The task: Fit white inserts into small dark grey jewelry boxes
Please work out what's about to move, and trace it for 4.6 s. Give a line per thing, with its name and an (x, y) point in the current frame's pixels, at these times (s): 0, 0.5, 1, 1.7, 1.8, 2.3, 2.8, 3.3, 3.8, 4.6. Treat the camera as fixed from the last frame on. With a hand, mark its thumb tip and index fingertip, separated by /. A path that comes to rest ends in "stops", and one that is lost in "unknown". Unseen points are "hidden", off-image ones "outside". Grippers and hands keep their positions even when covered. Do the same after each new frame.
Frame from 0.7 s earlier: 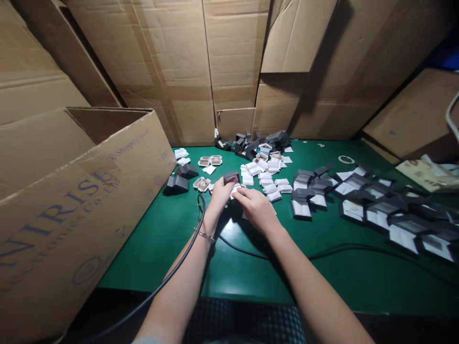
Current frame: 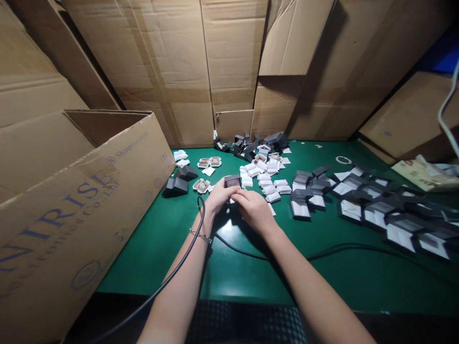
dark grey jewelry box: (232, 184) (233, 185) (233, 184) (235, 182) (235, 182) (235, 183) (232, 184) (235, 186) (258, 215) (344, 217)
left hand: (239, 190)/(237, 181) (234, 194)/(236, 179) (238, 192)/(236, 180) (240, 189)/(237, 177) (239, 189)/(237, 176) (240, 181)/(238, 179) (236, 181)/(234, 180) (221, 172)/(234, 173) (220, 177)/(237, 191) (239, 181)/(242, 200)
right hand: (241, 201)/(231, 198) (242, 202)/(232, 198) (245, 201)/(234, 196) (245, 200)/(235, 194) (245, 200)/(235, 195) (244, 199)/(234, 195) (240, 201)/(233, 197) (243, 200)/(235, 195) (276, 234)/(261, 222) (335, 232)/(334, 231)

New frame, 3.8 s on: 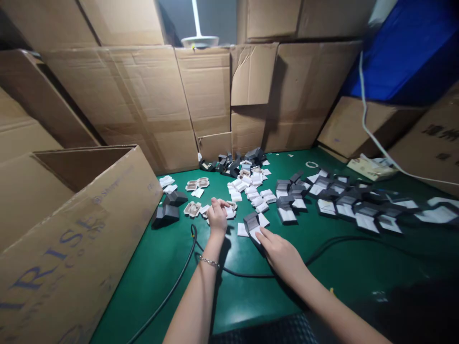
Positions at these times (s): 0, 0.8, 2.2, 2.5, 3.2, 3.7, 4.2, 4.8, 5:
dark grey jewelry box: (253, 227) (324, 214) (329, 206) stops
dark grey jewelry box: (166, 216) (166, 216) (158, 218) (228, 191) (227, 204) (205, 202) (210, 202) (226, 203) (227, 202)
white box insert: hidden hidden (228, 208) (228, 208) (228, 208) (228, 208) (227, 211) (251, 188) (238, 207)
left hand: (213, 196)/(230, 207) (230, 198)/(236, 215) (249, 211)/(247, 219) unknown
right hand: (272, 243)/(257, 234) (321, 229)/(320, 228) (168, 215)/(159, 213) (225, 190)/(224, 185) (245, 197)/(244, 193) (234, 212)/(234, 202) (229, 218)/(229, 219) (250, 190)/(249, 191) (246, 192)/(244, 199)

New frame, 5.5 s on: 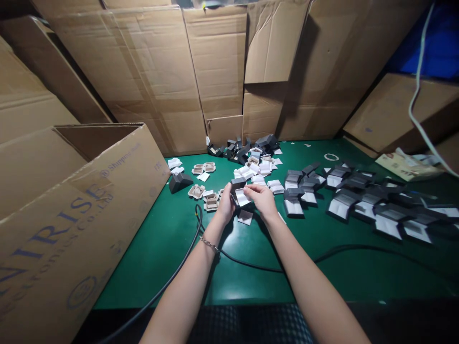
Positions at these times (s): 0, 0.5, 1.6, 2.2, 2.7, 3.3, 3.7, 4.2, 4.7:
dark grey jewelry box: (240, 192) (244, 189) (244, 191) (245, 193) (232, 191) (222, 188) (222, 188) (225, 188) (233, 189)
left hand: (230, 181)/(241, 180) (245, 199)/(242, 186) (246, 203)/(244, 186) (249, 206)/(248, 189) (241, 194)/(238, 188) (233, 187)/(229, 185) (233, 188)/(231, 186) (235, 191)/(233, 187) (240, 199)/(239, 187)
right hand: (243, 188)/(244, 188) (247, 187)/(246, 189) (247, 193)/(249, 182) (244, 194)/(242, 191) (256, 182)/(257, 178) (244, 187)/(241, 189) (245, 188)/(242, 187) (249, 186)/(248, 183) (251, 185)/(251, 181)

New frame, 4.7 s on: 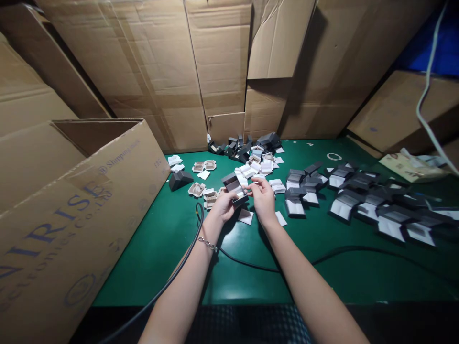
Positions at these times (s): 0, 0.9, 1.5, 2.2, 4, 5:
dark grey jewelry box: (234, 187) (230, 188) (228, 189) (233, 190) (251, 196) (243, 189)
white box insert: (240, 193) (233, 191) (229, 190) hidden (251, 198) hidden
white square lid insert: (246, 217) (246, 217) (245, 215) (244, 184) (265, 174) (245, 185)
right hand: (252, 184)/(252, 180) (251, 187)/(252, 192) (244, 220)/(249, 212) (250, 183)/(249, 189) (261, 178)/(258, 179) (249, 187)/(246, 190)

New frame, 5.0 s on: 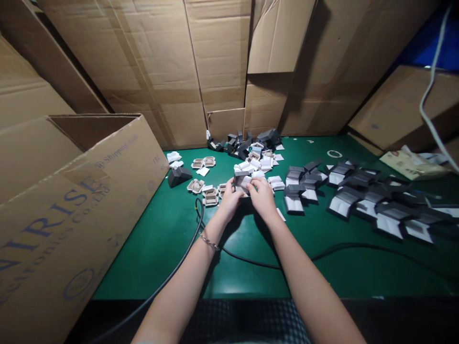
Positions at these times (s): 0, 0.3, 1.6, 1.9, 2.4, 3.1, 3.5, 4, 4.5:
dark grey jewelry box: (242, 185) (244, 185) (244, 187) (240, 187) (228, 187) (204, 186) (204, 185) (201, 182) (201, 182)
white box insert: hidden hidden hidden hidden (231, 190) (200, 184) (201, 183) (196, 182) (196, 181)
left hand: (244, 195)/(239, 177) (243, 196)/(240, 179) (244, 190)/(244, 184) (241, 187)/(241, 184) (224, 180)/(224, 179) (194, 180)/(200, 178) (195, 180)/(199, 177) (197, 180)/(191, 181) (200, 180)/(190, 181)
right hand: (248, 184)/(245, 186) (248, 184)/(247, 188) (247, 188)/(241, 183) (247, 190)/(241, 188) (250, 179)/(247, 175) (230, 203)/(227, 198) stops

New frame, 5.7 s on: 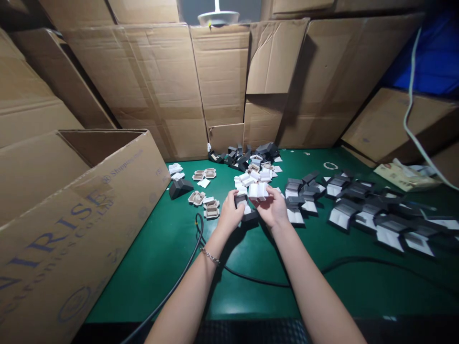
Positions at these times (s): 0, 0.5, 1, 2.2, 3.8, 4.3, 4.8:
dark grey jewelry box: (246, 210) (250, 216) hidden hidden hidden hidden (221, 190)
white hinged insert shell: (258, 191) (252, 190) (248, 193) (242, 193) (246, 195) (237, 204) (231, 203)
left hand: (241, 205)/(240, 192) (243, 199)/(241, 183) (255, 206)/(244, 189) (243, 199)/(237, 190) unknown
right hand: (265, 188)/(265, 185) (262, 187)/(258, 183) (254, 189)/(249, 187) (239, 199)/(242, 187) (245, 198)/(246, 184) (233, 209)/(230, 199) (230, 209)/(228, 196)

